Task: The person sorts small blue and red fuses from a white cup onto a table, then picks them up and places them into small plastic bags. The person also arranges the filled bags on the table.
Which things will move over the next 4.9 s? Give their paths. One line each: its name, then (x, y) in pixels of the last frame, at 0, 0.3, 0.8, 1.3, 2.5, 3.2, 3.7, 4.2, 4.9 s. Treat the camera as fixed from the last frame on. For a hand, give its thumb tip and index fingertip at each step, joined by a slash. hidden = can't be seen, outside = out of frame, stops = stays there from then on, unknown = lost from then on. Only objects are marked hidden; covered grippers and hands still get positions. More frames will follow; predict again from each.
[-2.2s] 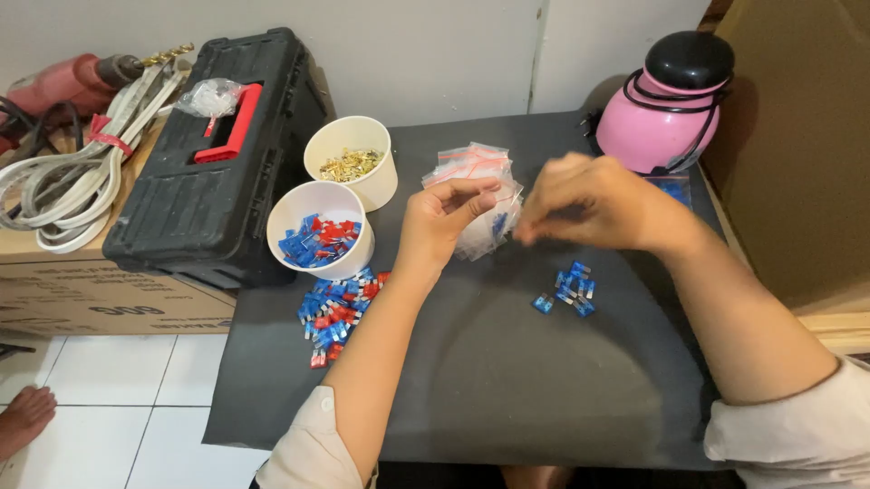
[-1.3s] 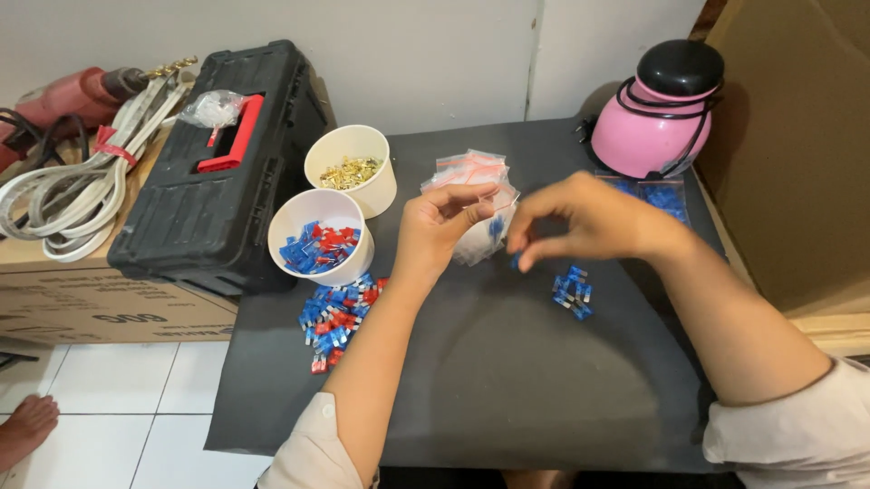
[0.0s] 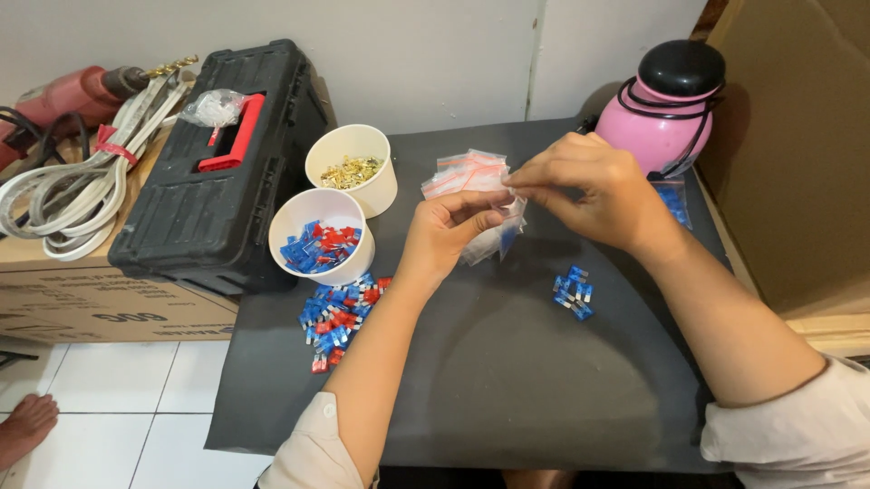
small clear zip bag: (508, 225) (494, 198) (485, 188) (484, 190) (492, 171) (491, 198) (503, 220) (488, 205) (495, 223)
blue blade fuse: (578, 273) (578, 273) (578, 273) (578, 273) (578, 273) (578, 273) (578, 273) (575, 271) (530, 179)
left hand: (509, 211)/(506, 188) (476, 187)/(483, 167) (469, 181)/(475, 156) (498, 201)/(484, 196) (492, 196)/(486, 187) (463, 180)/(481, 163) (481, 215)/(506, 177) (488, 198)/(496, 195) (508, 220)/(495, 185)
right hand: (518, 188)/(512, 187) (519, 182)/(514, 149) (496, 202)/(501, 185) (486, 222)/(489, 184) (504, 195)/(509, 155) (504, 201)/(502, 158) (508, 209)/(512, 178) (586, 274)/(563, 259) (538, 184)/(541, 171)

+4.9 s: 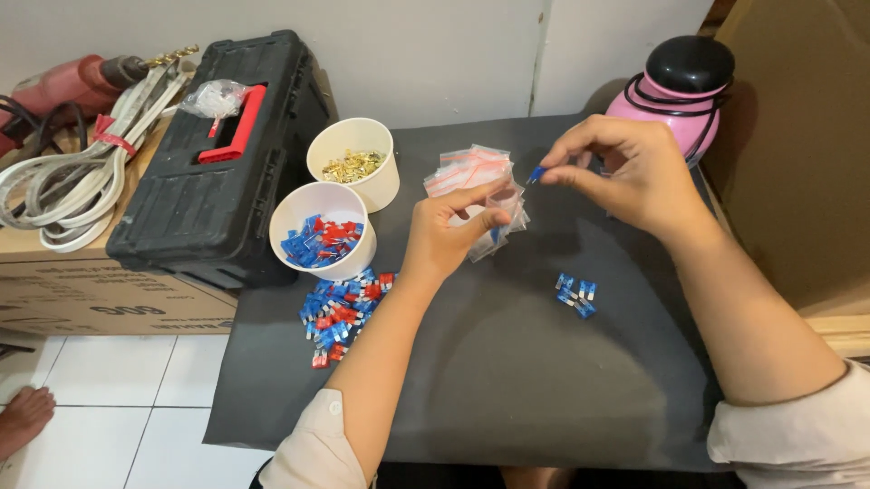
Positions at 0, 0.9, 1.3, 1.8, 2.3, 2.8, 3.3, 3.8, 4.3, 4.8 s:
small clear zip bag: (498, 220) (507, 232) (500, 215) (502, 211) (509, 229) (497, 202) (508, 212) (505, 211) (512, 222) (509, 213)
blue blade fuse: (564, 281) (564, 281) (563, 281) (536, 244) hidden hidden hidden hidden hidden hidden
blue blade fuse: (567, 296) (567, 296) (567, 296) (567, 296) (567, 296) (567, 296) (554, 283) (525, 192) hidden hidden
left hand: (511, 217)/(498, 182) (506, 213)/(509, 204) (508, 198)/(507, 178) (508, 197)/(507, 167) (521, 216)/(520, 190) (476, 174)/(499, 169) (508, 199)/(516, 173) (507, 197)/(510, 173) (525, 208)/(530, 183) (511, 199)/(518, 177)
right hand: (542, 181)/(546, 167) (520, 207)/(520, 196) (567, 281)/(554, 268) (542, 251)/(541, 241) (525, 195)/(517, 205) (534, 238)/(534, 219) (560, 298)/(546, 278) (531, 198)/(531, 184) (521, 194)/(518, 193) (599, 297)/(576, 281)

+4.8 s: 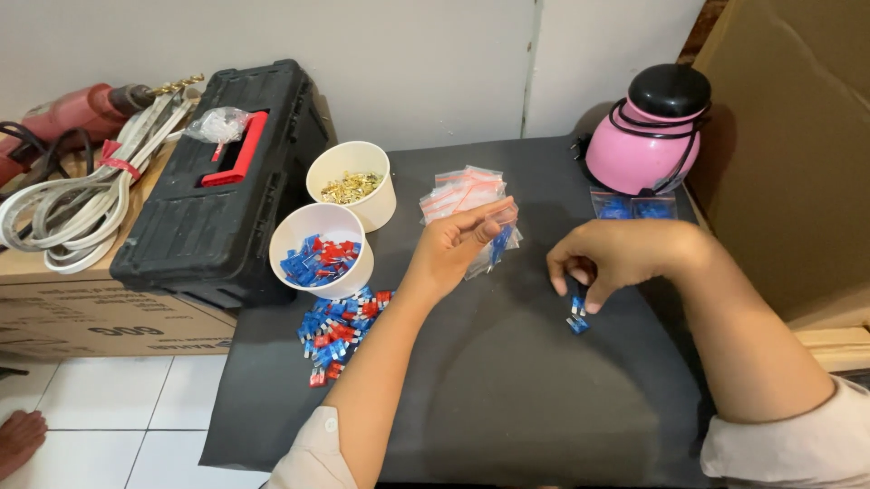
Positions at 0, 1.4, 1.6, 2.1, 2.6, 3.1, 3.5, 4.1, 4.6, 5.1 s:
small clear zip bag: (502, 231) (478, 215) (491, 222) (496, 227) (505, 238) (500, 232) (487, 209) (491, 211) (500, 220) (494, 227)
blue blade fuse: (576, 323) (576, 323) (573, 323) (543, 272) (508, 214) hidden hidden hidden hidden hidden
left hand: (503, 218)/(510, 196) (444, 191)/(473, 177) (467, 200)/(494, 187) (488, 213)/(498, 191) (506, 225)/(514, 208) (486, 210)/(510, 203) (468, 209)/(483, 176) (504, 233)/(483, 188) (509, 234)/(494, 208) (485, 207)/(481, 208)
right hand: (592, 311)/(569, 296) (587, 333)/(552, 308) (584, 336)/(554, 325) (537, 299)/(535, 288) (522, 200)/(516, 209) (520, 199)/(511, 194) (489, 240)/(498, 205) (491, 219)/(501, 190) (503, 197)/(512, 192) (501, 211)/(506, 204)

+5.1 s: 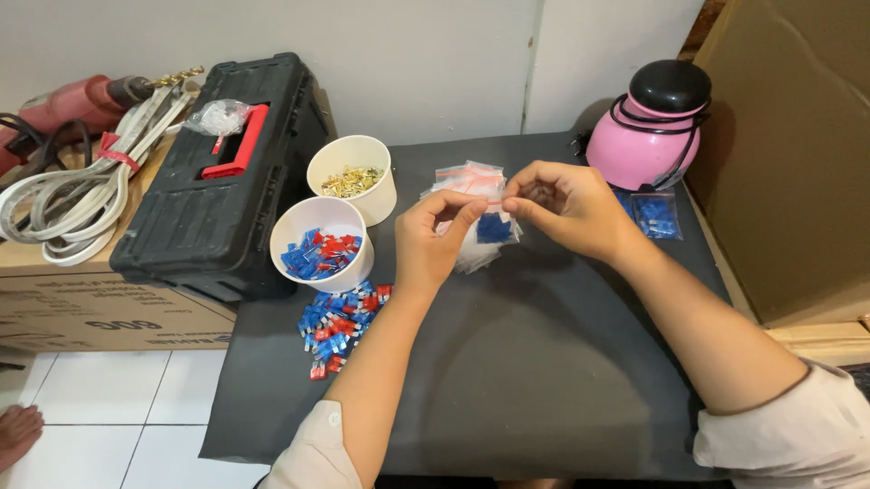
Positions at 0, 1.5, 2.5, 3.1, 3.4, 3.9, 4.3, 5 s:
small clear zip bag: (495, 221) (557, 229) (584, 216) (591, 208) (597, 208) (592, 214) stops
left hand: (486, 202)/(482, 204) (533, 241)/(525, 195) (583, 253)/(575, 206) (589, 237)/(592, 209) (597, 239)/(600, 181) (416, 333)/(416, 314) (343, 365)/(323, 342) (327, 365)/(322, 360)
right hand: (502, 206)/(507, 199) (568, 207)/(573, 206) (629, 219)/(638, 198) (646, 217)/(650, 201) (621, 191)/(623, 195) (447, 333)/(432, 317) (405, 346)/(378, 305) (374, 332)/(365, 327)

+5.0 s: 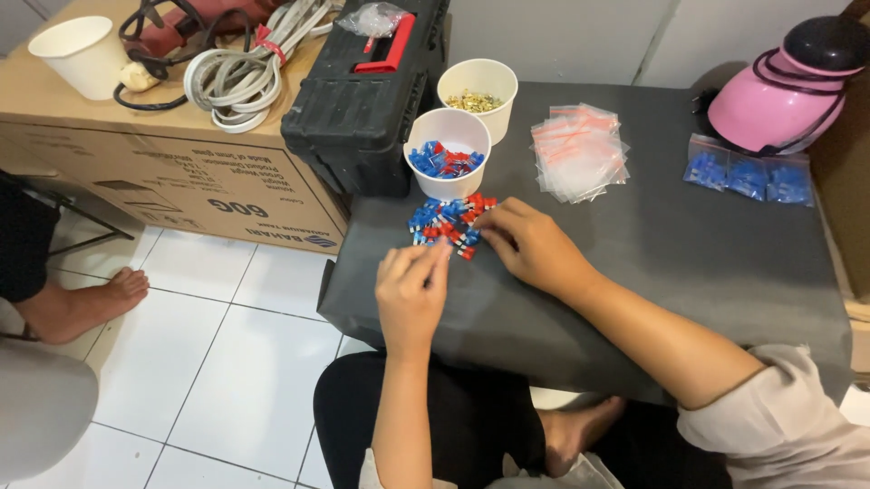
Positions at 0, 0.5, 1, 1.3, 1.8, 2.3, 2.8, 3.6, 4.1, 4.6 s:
blue blade fuse: hidden hidden hidden hidden hidden (528, 257) (660, 244) (673, 228) (671, 228) (676, 233)
blue blade fuse: hidden hidden hidden hidden (481, 257) (506, 254) (643, 238) (656, 227) stops
left hand: (448, 247)/(447, 240) (510, 291)/(500, 283) (497, 279)/(483, 265) (501, 282)/(487, 269) (503, 285)/(487, 269) (531, 301)/(511, 261) (642, 289)/(647, 239) (650, 285)/(659, 235) (653, 284)/(654, 233) (520, 280)/(511, 236)
right hand: (484, 233)/(478, 227) (499, 264)/(490, 254) (517, 263)/(476, 229) (512, 257)/(491, 228) (508, 262)/(488, 243) (529, 309)/(528, 270) (649, 298)/(657, 257) (660, 265)/(668, 244) (662, 266)/(684, 225) (558, 302)/(566, 249)

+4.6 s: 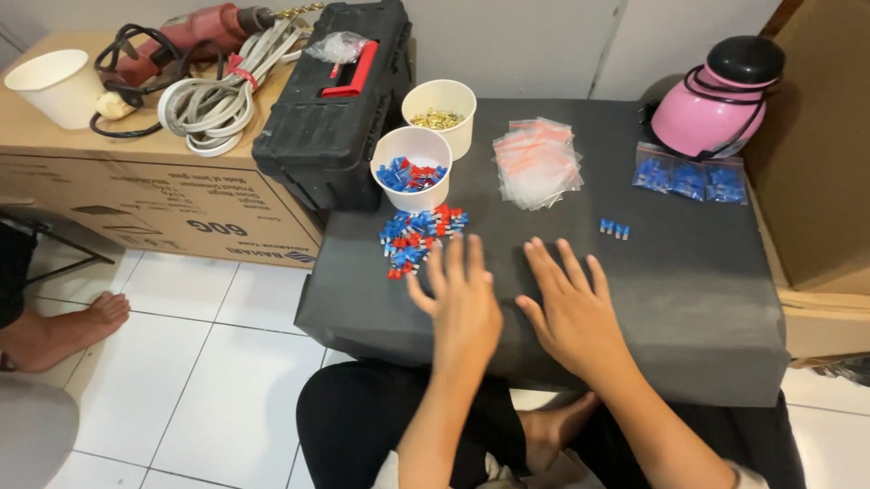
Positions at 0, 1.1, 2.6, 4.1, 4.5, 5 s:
blue blade fuse: hidden (487, 248) (613, 226) (601, 228) stops
blue blade fuse: hidden (522, 260) (619, 237) (610, 237) stops
blue blade fuse: hidden hidden hidden (401, 251) (399, 253) (426, 290)
blue blade fuse: hidden hidden hidden hidden (429, 239) (444, 280)
left hand: (484, 282)/(473, 240) (492, 280)/(484, 255) (623, 282)/(605, 241) (404, 262)/(399, 256) (400, 260)/(398, 254) (428, 292)/(427, 293)
right hand: (521, 301)/(526, 251) (515, 300)/(526, 271) (633, 248)/(631, 218) (419, 263)/(419, 256) (437, 236)/(430, 234) (459, 301)/(447, 291)

